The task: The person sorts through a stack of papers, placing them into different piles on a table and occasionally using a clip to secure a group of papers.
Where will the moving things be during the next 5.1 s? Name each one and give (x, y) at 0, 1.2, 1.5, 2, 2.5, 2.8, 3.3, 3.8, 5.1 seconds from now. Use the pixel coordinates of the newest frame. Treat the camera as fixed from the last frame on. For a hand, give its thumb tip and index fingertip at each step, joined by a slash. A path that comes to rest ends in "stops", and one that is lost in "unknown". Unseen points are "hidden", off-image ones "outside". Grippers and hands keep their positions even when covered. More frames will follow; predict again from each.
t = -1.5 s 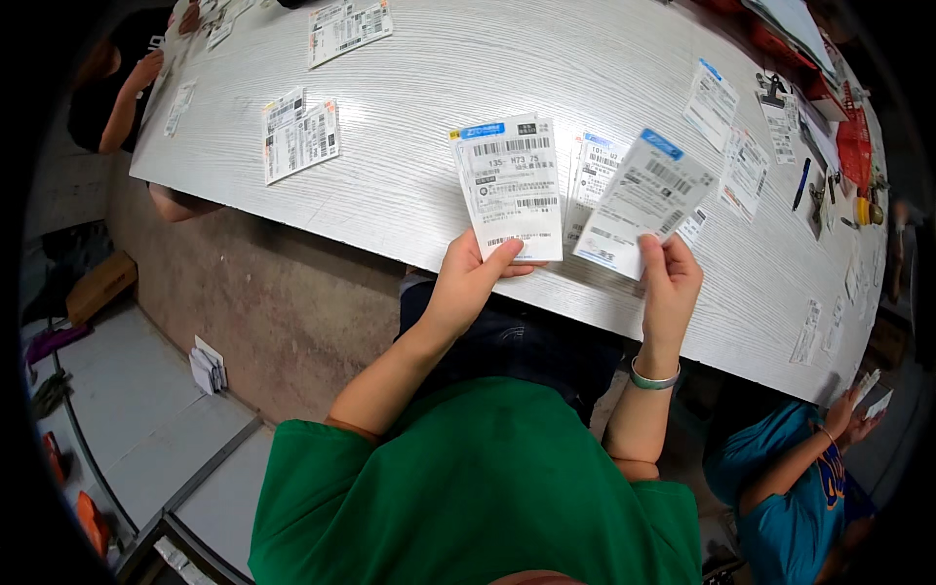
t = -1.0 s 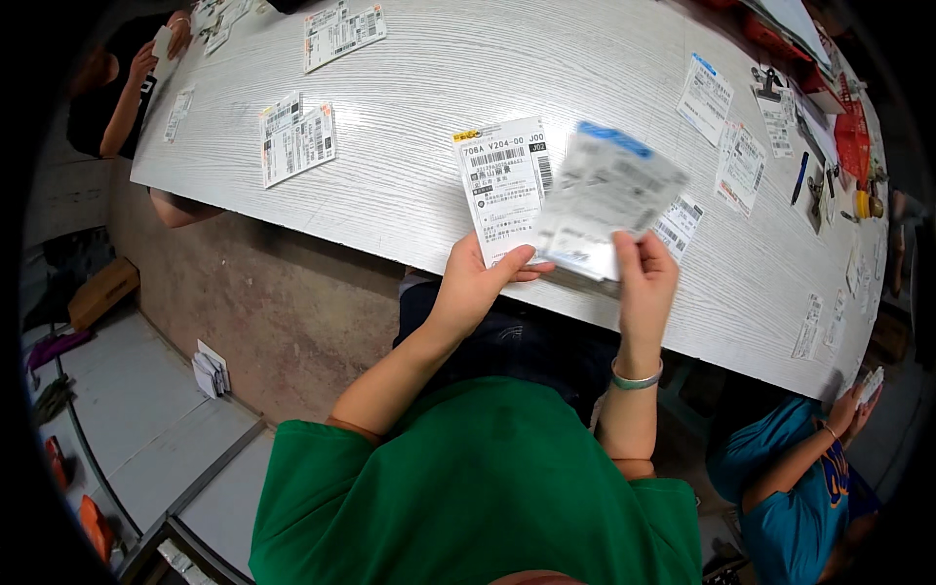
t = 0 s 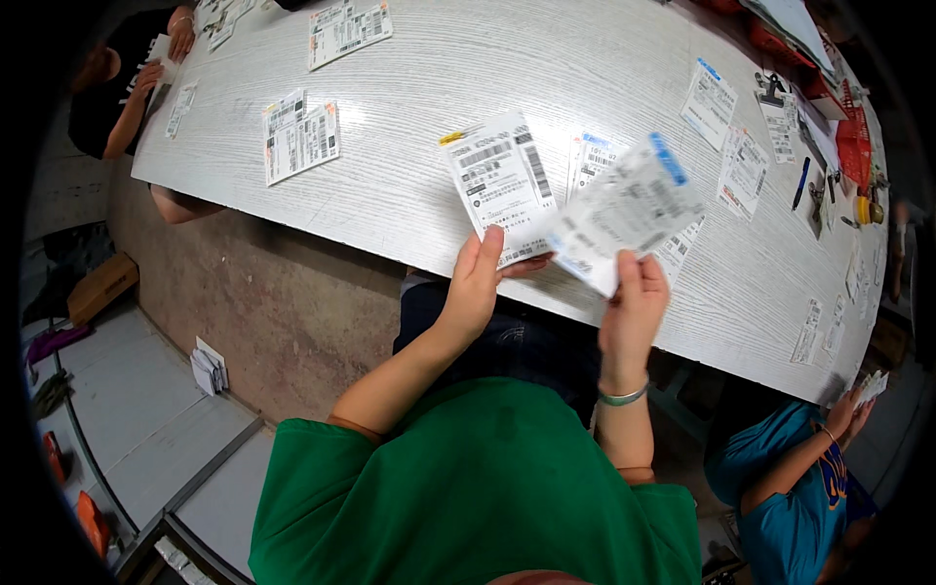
shipping label with yellow corner: (502, 187) (480, 161) (508, 178) (500, 178) (397, 159) (400, 159) (419, 156) (406, 159) (507, 165)
shipping label with blue logo: (629, 214) (646, 209) (547, 197) (502, 193) (402, 175) (401, 172) (423, 168) (411, 172) (498, 177)
shipping label with blue logo and black square: (611, 214) (539, 196) (580, 201) (553, 196) (458, 183) (456, 185) (476, 187) (466, 186) (553, 197)
small pile of blue-logo labels: (595, 175) (595, 175) (595, 175) (595, 175) (595, 175) (595, 175) (595, 175) (599, 222) (590, 253)
left hand: (496, 229)/(521, 214) (489, 211)/(513, 204) (509, 223)/(537, 227) (491, 228)/(505, 231) (398, 202)/(403, 184) (399, 204)/(402, 186) (414, 199)/(418, 178) (408, 203)/(412, 184) (481, 206)/(493, 190)
right hand: (626, 253)/(619, 238) (652, 253)/(640, 265) (597, 223)/(602, 228) (571, 216)/(577, 219) (611, 181)/(615, 136) (670, 211)/(692, 185) (656, 216)/(669, 175) (608, 200)/(618, 174) (634, 255)/(634, 239)

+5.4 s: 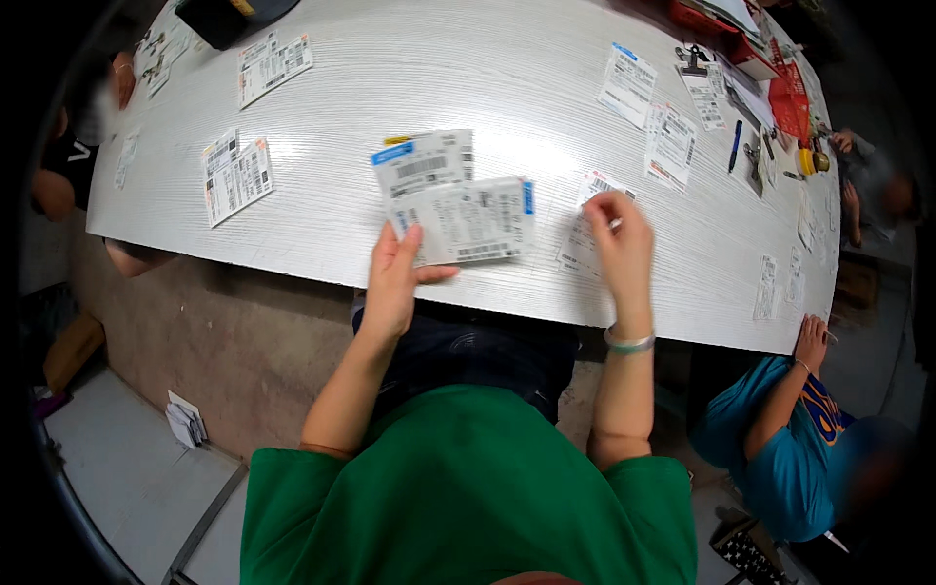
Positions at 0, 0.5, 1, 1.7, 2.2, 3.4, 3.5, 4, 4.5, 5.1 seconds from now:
small pile of blue-logo labels: (468, 221) (443, 213) (461, 223) (447, 210) (250, 197) (240, 179) stops
small pile of white barcode labels: (592, 222) (564, 263) (451, 207) (267, 190) (206, 190) (220, 171) stops
small pile of orange-marked labels: (670, 145) (670, 145) (670, 145) (670, 145) (670, 145) (670, 145) (670, 145) (659, 155) (635, 175) (613, 196)
left hand: (415, 225)/(428, 210) (395, 216)/(404, 199) (429, 240)/(445, 218) (435, 227)/(437, 203) (201, 206)/(205, 199) (400, 229)/(398, 195) (397, 230)/(395, 198) stops
right hand: (587, 212)/(598, 201) (597, 230)/(598, 223) (514, 230)/(552, 164) (486, 213)/(489, 209) (422, 209)/(422, 194) (647, 148)/(646, 141) (674, 121)/(676, 115) (661, 145)/(667, 120) (637, 162)/(642, 135) (616, 166)/(623, 144)

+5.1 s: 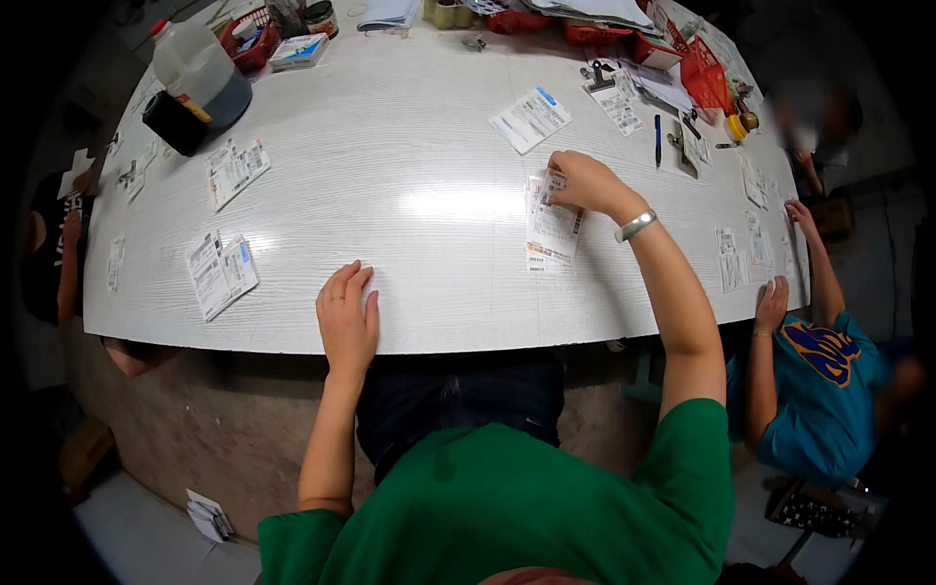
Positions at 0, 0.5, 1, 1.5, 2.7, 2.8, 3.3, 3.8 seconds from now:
small pile of orange-marked labels: (554, 221) (568, 158) stops
bunch of blue-logo labels: (529, 118) (524, 120) (448, 304) (427, 251) (358, 273) (349, 276) (345, 281) (355, 311)
shipping label with blue logo: hidden hidden hidden hidden (405, 271) (402, 272) (420, 244) (417, 248)
left hand: (370, 294)/(367, 272) (376, 293)/(372, 274) (429, 326)/(437, 317) (441, 295)/(438, 276) (406, 307)/(408, 291) (398, 307)/(398, 290) (374, 315)/(367, 293) (362, 332)/(368, 317)
right hand: (552, 194)/(555, 172) (545, 129)/(557, 118) (487, 285)/(477, 267) (549, 239)/(562, 207) (490, 264)/(508, 274) (489, 258)/(511, 262) (449, 256)/(466, 261) (397, 328)/(409, 326)

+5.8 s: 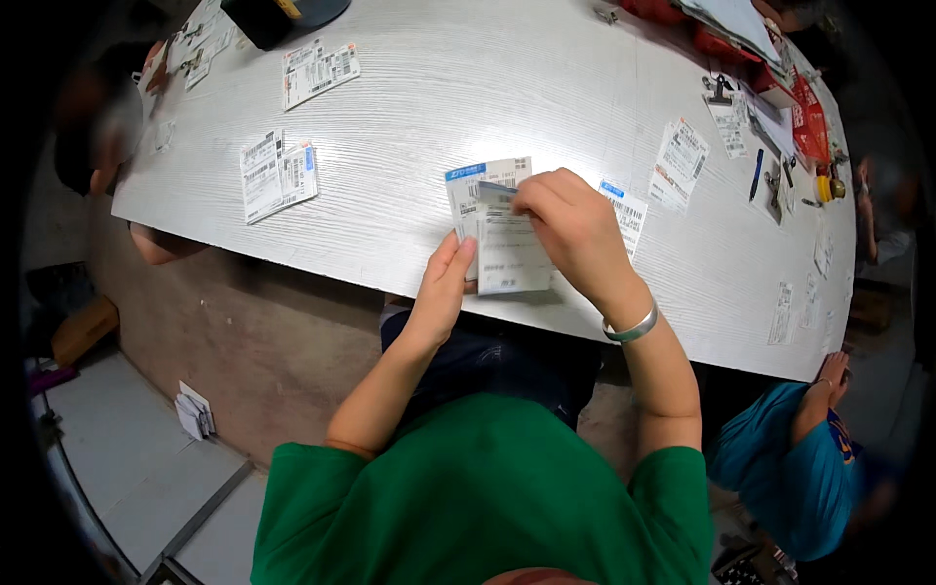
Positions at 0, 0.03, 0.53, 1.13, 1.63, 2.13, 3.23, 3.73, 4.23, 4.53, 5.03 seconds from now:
small pile of orange-marked labels: (679, 164) (679, 164) (679, 164) (679, 164) (679, 164) (679, 164) (682, 195) (677, 197) (674, 201) (673, 204) (462, 193)
bunch of blue-logo labels: (490, 216) (486, 217) (350, 227) (243, 262) (242, 244) (309, 149) stops
shipping label with blue logo: (620, 227) (620, 227) (619, 240) (527, 212) (332, 161) hidden hidden hidden hidden hidden hidden
shipping label with blue logo: (512, 238) (512, 231) (393, 238) (274, 236) (283, 230) (347, 161) (338, 160) stops
left hand: (471, 238)/(487, 226) (470, 240)/(486, 228) (341, 245)/(358, 238) (241, 284)/(247, 267) (238, 259)/(241, 244) (289, 168)/(284, 165) unknown
right hand: (533, 213)/(525, 207) (534, 212)/(526, 206) (633, 232)/(644, 196) (584, 172)/(582, 172) (371, 145)/(380, 133) (525, 187)/(527, 164) (684, 188)/(691, 153) (680, 192)/(681, 158) (675, 193)/(680, 163) (676, 191)/(680, 166) (510, 181)/(512, 176)

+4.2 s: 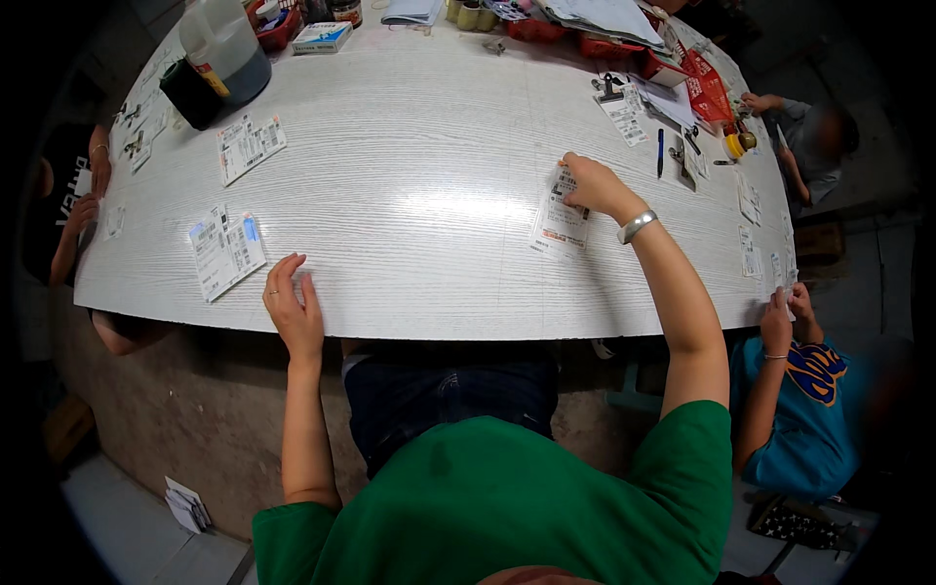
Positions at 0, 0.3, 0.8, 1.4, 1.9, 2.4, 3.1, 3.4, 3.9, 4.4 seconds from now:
small pile of orange-marked labels: (563, 209) (563, 212) (322, 265) (229, 259) (228, 262) hidden hidden hidden hidden hidden
crosswise stack of shipping labels: (227, 253) (227, 253) (227, 253) (227, 253) (226, 255) (248, 270) (271, 278) (270, 263) (347, 271) (590, 164)
right hand: (567, 201)/(567, 169) (568, 199)/(568, 172) (382, 239)/(383, 233) (260, 240)/(272, 227) (260, 245)/(269, 226) (294, 246)/(271, 206) (310, 264)/(302, 256) (283, 280)/(250, 257) (387, 275)/(390, 267) (575, 173)/(562, 191)

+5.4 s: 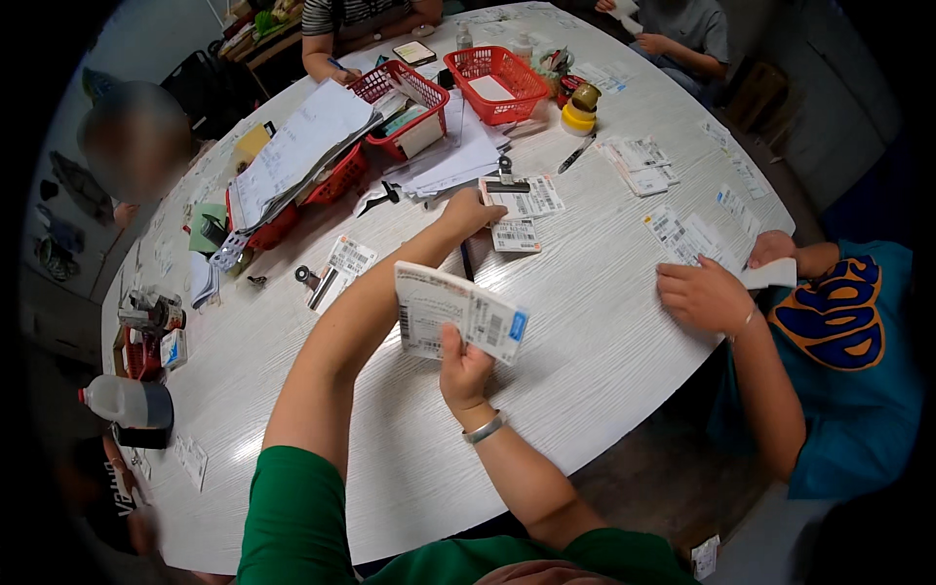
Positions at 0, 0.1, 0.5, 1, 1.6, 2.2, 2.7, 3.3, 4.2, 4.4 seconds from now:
crosswise stack of shipping labels: (458, 313) (450, 314) (432, 314) (445, 297) (344, 457) (344, 514) (344, 524) (352, 518) (333, 495) (283, 417)
metal bulldog clip: (509, 238) (524, 217) (366, 343) (235, 459) (261, 512) (301, 541) (292, 541) (293, 545) (299, 510) (258, 449)
labels fastened with a metal clip: (519, 200) (519, 198) (275, 316) (277, 424) (277, 424) (277, 424) (277, 424) (277, 424) (277, 424) hidden
left hand: (502, 209)/(495, 210) (492, 199)/(488, 201) (251, 337)/(254, 334) (235, 466)/(232, 454) (261, 513)/(258, 505) (302, 545)/(295, 517) (299, 542)/(296, 520) (279, 533)/(282, 520) (288, 532)/(278, 513) (285, 520)/(264, 510)
right hand: (439, 329)/(445, 311) (438, 329)/(444, 311) (426, 329)/(429, 313) (436, 312)/(438, 311) (341, 468)/(362, 470) (345, 523)/(362, 515) (347, 532)/(355, 525) (354, 528)/(369, 525) (333, 500)/(342, 490) (286, 422)/(290, 402)

